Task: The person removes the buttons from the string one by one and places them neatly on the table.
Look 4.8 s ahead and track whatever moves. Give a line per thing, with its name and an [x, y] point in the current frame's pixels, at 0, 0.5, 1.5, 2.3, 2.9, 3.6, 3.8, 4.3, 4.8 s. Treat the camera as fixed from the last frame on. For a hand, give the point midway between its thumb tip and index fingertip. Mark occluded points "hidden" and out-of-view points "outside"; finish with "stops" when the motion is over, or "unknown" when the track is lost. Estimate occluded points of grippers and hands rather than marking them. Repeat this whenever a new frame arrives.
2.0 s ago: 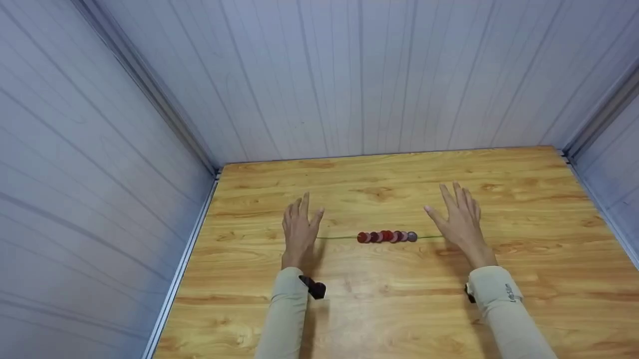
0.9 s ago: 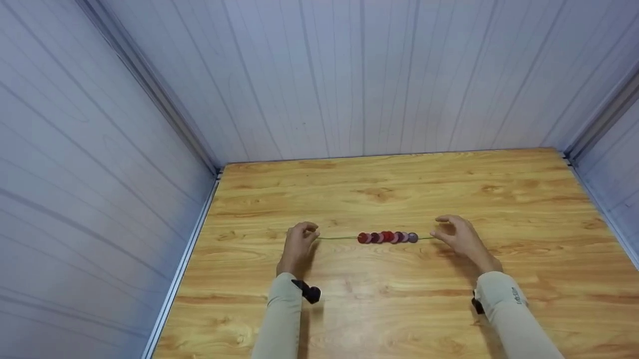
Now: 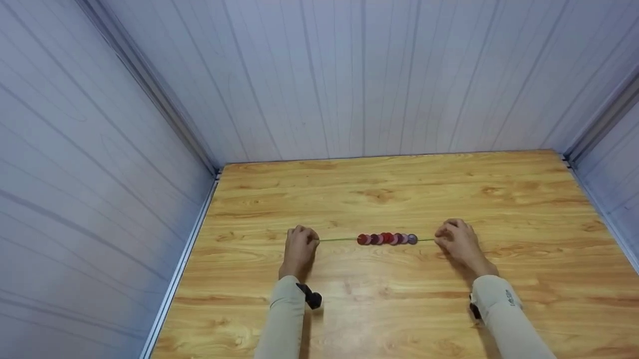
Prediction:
left hand: [315, 238] [314, 237] [305, 229] [307, 232] [311, 233] [317, 234] [318, 233] stops
right hand: [435, 236] [435, 236] [442, 230] [442, 233] [440, 234] [436, 236] [432, 233] [422, 233] [413, 234]

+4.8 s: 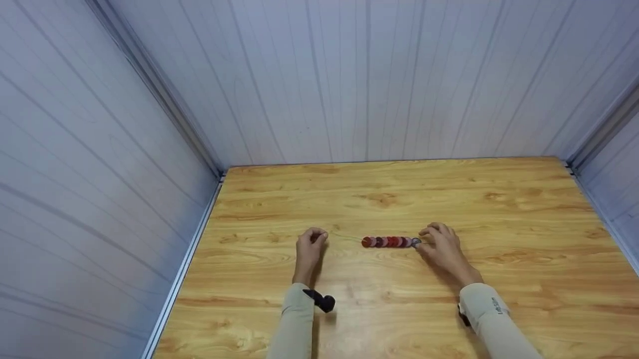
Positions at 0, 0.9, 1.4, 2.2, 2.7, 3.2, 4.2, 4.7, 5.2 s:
gray-purple button: [416, 242] [417, 242] [417, 242] [422, 241] [425, 241] [431, 241] [441, 240] [448, 240] [454, 239]
right hand: [416, 239] [413, 241] [413, 242] [418, 241] [422, 241] [429, 240] [440, 239] [445, 238] [451, 238]

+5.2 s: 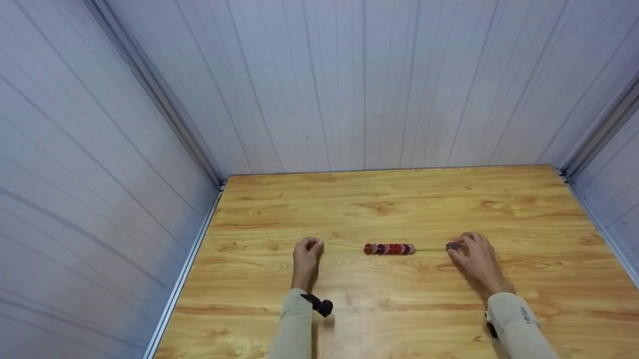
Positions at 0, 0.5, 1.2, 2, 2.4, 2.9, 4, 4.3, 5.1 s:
gray-purple button: [451, 246] [458, 246] [447, 244] [421, 245] [409, 250] [398, 255] [379, 269] [376, 272] [373, 273]
right hand: [448, 245] [454, 245] [444, 243] [418, 246] [406, 250] [394, 254] [375, 268] [372, 270] [369, 271]

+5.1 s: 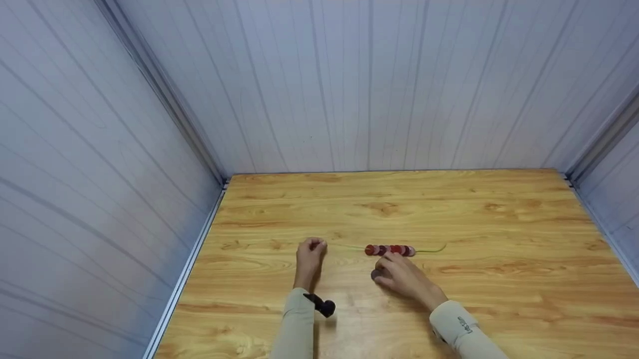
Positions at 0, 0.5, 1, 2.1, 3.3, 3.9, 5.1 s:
right hand: [372, 272] [372, 272] [372, 271] [397, 249] [404, 248] [406, 249] [418, 249]

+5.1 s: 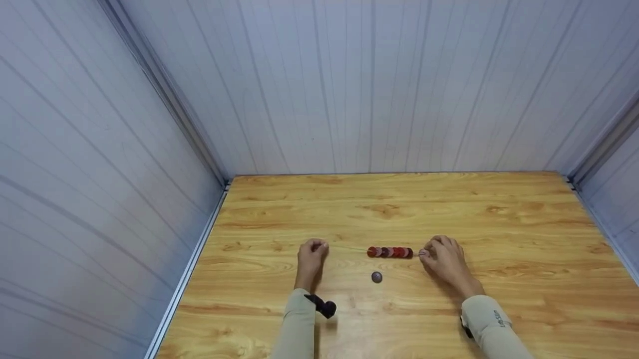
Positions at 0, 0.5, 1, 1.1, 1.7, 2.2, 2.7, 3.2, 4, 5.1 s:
light pink button: [422, 253] [428, 253] [435, 252] [436, 252] [442, 252] [447, 252] [451, 252] [455, 252] [459, 253] [464, 254]
right hand: [420, 251] [425, 250] [432, 250] [433, 250] [439, 249] [445, 249] [448, 248] [451, 249] [456, 249] [462, 251]

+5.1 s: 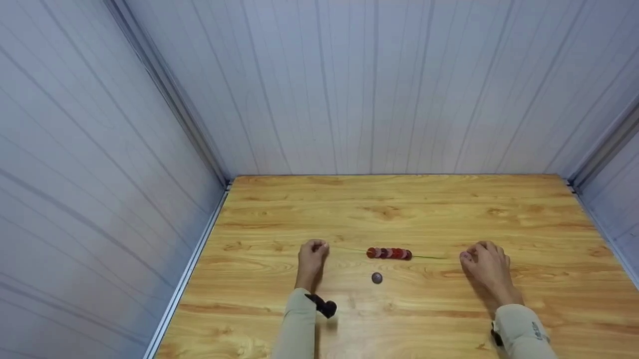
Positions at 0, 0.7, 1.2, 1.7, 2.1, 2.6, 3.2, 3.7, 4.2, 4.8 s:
light pink button: [464, 255] [452, 253] [435, 255] [417, 261] [401, 268] [389, 282] [379, 293] stops
right hand: [462, 253] [448, 250] [431, 252] [413, 258] [397, 265] [384, 277] [373, 288] [371, 290] [370, 290] [375, 284]

